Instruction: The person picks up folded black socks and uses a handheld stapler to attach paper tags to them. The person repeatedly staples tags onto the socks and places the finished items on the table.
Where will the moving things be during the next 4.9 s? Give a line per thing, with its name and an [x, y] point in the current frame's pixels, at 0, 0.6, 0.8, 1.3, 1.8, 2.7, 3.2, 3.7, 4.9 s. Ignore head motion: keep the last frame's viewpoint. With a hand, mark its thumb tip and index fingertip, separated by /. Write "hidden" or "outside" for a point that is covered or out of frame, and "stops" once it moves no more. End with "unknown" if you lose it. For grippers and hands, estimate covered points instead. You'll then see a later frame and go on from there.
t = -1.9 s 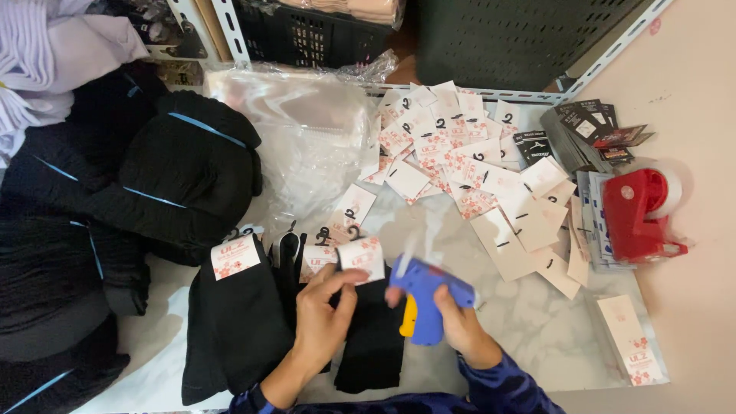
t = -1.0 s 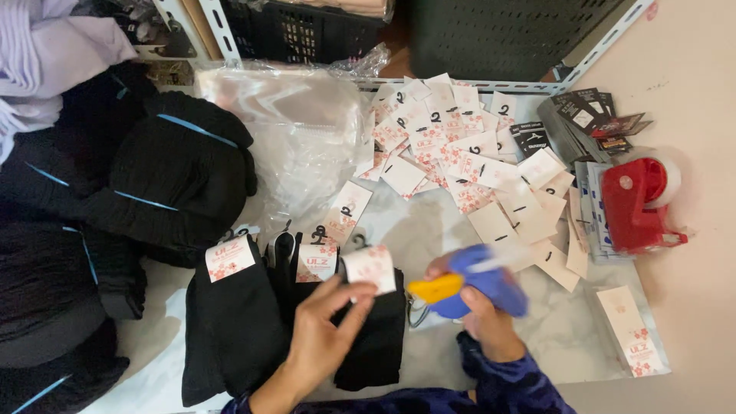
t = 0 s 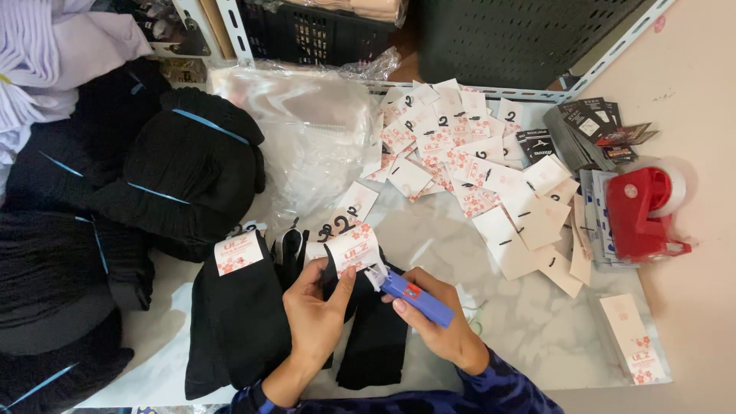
blue tagging gun: [414, 299] [409, 296] [406, 297] [408, 293] [528, 217] [515, 181] [495, 243] [439, 268] [419, 295]
folded black socks with tag: [354, 271] [366, 271] [364, 264] [368, 261] [244, 292] stops
folded black socks: [375, 345] [375, 345] [375, 345] [375, 345] [375, 345] [384, 319] [392, 296] [400, 291] [375, 265]
floral paper tag with hook: hidden hidden hidden hidden hidden [485, 187] [445, 253] [402, 278] [369, 245]
left hand: [351, 270]/[346, 260] [363, 281]/[362, 269] [373, 275]/[375, 257] [377, 284]/[383, 257] [224, 258]/[191, 211] [382, 308]/[370, 293] [387, 270]/[390, 259] [399, 294]/[402, 275] [362, 263]/[361, 255]
right hand: [395, 299]/[394, 296] [386, 291]/[397, 302] [381, 297]/[393, 300] [399, 271]/[396, 318] [497, 209]/[495, 207] [491, 185]/[490, 176] [449, 246]/[445, 241] [403, 279]/[411, 257] [396, 296]/[411, 297]

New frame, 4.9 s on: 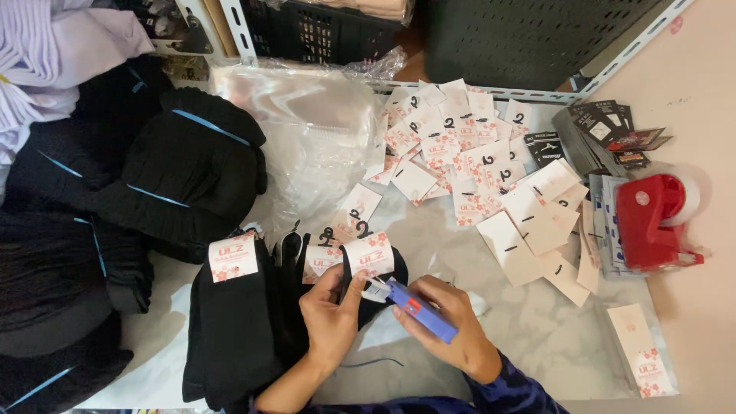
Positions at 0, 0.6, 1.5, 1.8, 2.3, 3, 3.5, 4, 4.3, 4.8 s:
blue tagging gun: [420, 310] [424, 314] [418, 316] [427, 319] [418, 313] [484, 240] [491, 243] stops
folded black socks: [374, 287] [370, 297] [371, 297] [379, 294] [380, 291] [271, 301] [264, 311] [262, 319] stops
floral paper tag with hook: [369, 255] [369, 259] [378, 262] [381, 267] [377, 269] [267, 245] [260, 260] stops
long floral paper tag: [355, 213] [355, 213] [355, 213] [355, 213] [355, 213] [355, 213] [355, 213] [421, 227] stops
black sock bundle with blue band: [210, 136] [210, 136] [210, 136] [210, 136] [210, 136] [210, 136] [210, 136] [210, 136] [217, 130] [165, 102]
left hand: [362, 274]/[361, 265] [362, 281]/[356, 265] [382, 296]/[374, 270] [384, 303]/[388, 280] [375, 309]/[394, 286] [319, 324]/[306, 274] [282, 359]/[289, 302] [233, 199]/[206, 166] [236, 148]/[225, 109] [134, 67]/[94, 43]
right hand: [396, 308]/[412, 310] [395, 311]/[406, 315] [388, 314]/[394, 308] [393, 315]/[392, 315] [417, 288]/[402, 335] [483, 255]/[492, 230] [397, 246]/[387, 220] [417, 261]/[415, 247] [472, 327]/[492, 300] [487, 332]/[478, 315]

